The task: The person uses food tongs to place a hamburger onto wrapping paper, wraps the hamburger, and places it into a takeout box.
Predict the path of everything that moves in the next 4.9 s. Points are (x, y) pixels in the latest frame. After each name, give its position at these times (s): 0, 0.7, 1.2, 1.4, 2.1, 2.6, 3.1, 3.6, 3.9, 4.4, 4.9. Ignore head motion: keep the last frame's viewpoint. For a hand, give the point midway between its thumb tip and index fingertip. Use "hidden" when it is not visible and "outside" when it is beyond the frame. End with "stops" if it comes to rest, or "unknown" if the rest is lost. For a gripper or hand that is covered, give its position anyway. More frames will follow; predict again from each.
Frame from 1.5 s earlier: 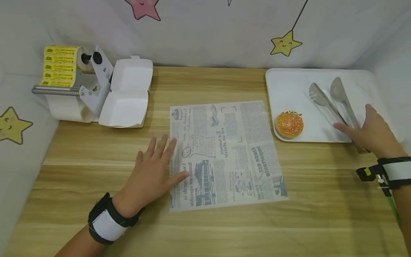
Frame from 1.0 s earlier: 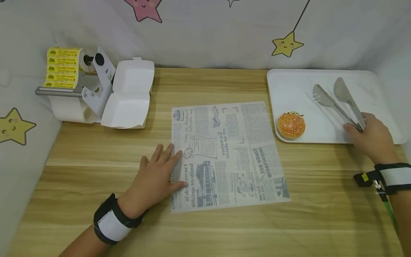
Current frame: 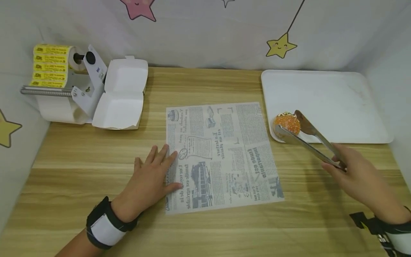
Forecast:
metal food tongs: (312, 140) (259, 150) (250, 156) (274, 144) (334, 118) (338, 126) stops
sesame bun hamburger: (287, 124) (234, 138) (218, 148) (218, 148) (218, 148) (218, 148) (218, 148) (218, 148) (218, 148) hidden hidden
left hand: (176, 169) (176, 169) (177, 170) (176, 170) (177, 170) (176, 169) (176, 170) (176, 170) (176, 170) (176, 170) (193, 171)
right hand: (317, 156) (274, 162) (263, 164) (284, 152) (336, 137) (261, 132) (250, 130) (245, 127) (251, 121) (233, 147) (231, 154)

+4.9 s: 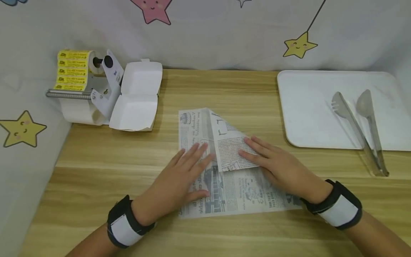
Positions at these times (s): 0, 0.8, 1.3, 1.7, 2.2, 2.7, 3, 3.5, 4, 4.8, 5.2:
left hand: (206, 175) (212, 192) (202, 194) (195, 188) (198, 177) (218, 144) (218, 144) (218, 142) (216, 143) (221, 150) (227, 163)
right hand: (244, 158) (222, 144) (223, 145) (223, 144) (225, 143) (227, 147) (230, 145) (246, 145) (255, 143) (237, 166) (238, 168)

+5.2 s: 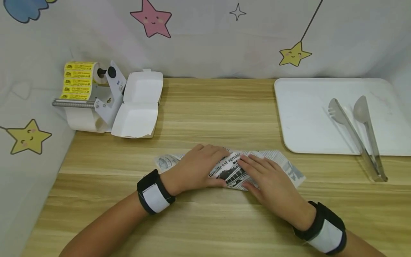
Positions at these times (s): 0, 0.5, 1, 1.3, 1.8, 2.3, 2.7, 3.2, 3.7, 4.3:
left hand: (225, 168) (224, 171) (224, 170) (224, 169) (226, 170) (228, 171) (226, 168) (222, 167) (222, 175) (217, 174)
right hand: (236, 173) (235, 168) (244, 187) (250, 186) (250, 168) (246, 165) (243, 165) (239, 170) (239, 169) (236, 165)

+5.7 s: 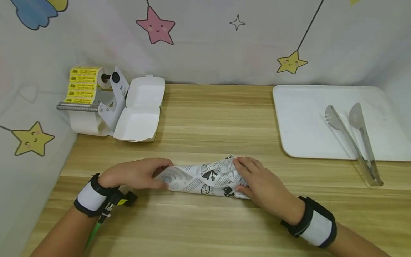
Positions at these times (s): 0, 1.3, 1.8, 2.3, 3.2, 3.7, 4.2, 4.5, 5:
newsprint-pattern wrapping paper: (213, 178) (232, 175) (233, 176) (233, 176) (233, 176) (231, 177) (231, 179) stops
left hand: (168, 178) (230, 176) (226, 172) (224, 173) (224, 169) (225, 170) (226, 173) stops
right hand: (231, 173) (230, 176) (235, 172) (235, 176) (244, 163) (232, 172) stops

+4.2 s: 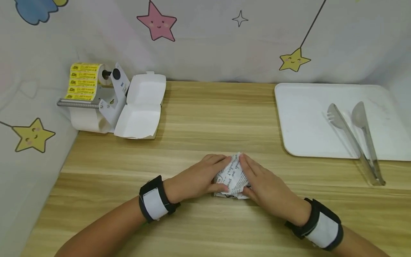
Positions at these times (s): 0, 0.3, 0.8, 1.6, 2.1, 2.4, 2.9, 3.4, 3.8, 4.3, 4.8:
yellow sticker label: hidden hidden hidden hidden hidden hidden (73, 103) (73, 103) (74, 103) (76, 102) (229, 187)
left hand: (227, 172) (226, 173) (227, 173) (193, 149) (70, 119) (77, 122) (81, 131) unknown

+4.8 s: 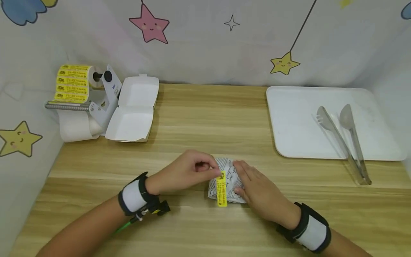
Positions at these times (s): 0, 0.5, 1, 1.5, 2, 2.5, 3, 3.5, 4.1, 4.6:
newsprint-pattern wrapping paper: (227, 181) (228, 182) (228, 181) (228, 181) (226, 180) (227, 179) (230, 179) (231, 177) (238, 159) (243, 135)
yellow sticker label: (222, 189) (227, 194) (227, 198) (226, 194) (226, 191) (225, 188) (226, 187) (226, 185) (236, 164) (242, 139)
left hand: (214, 175) (225, 179) (222, 183) (221, 178) (220, 179) (219, 177) (221, 188) (221, 183) (226, 158) (232, 134)

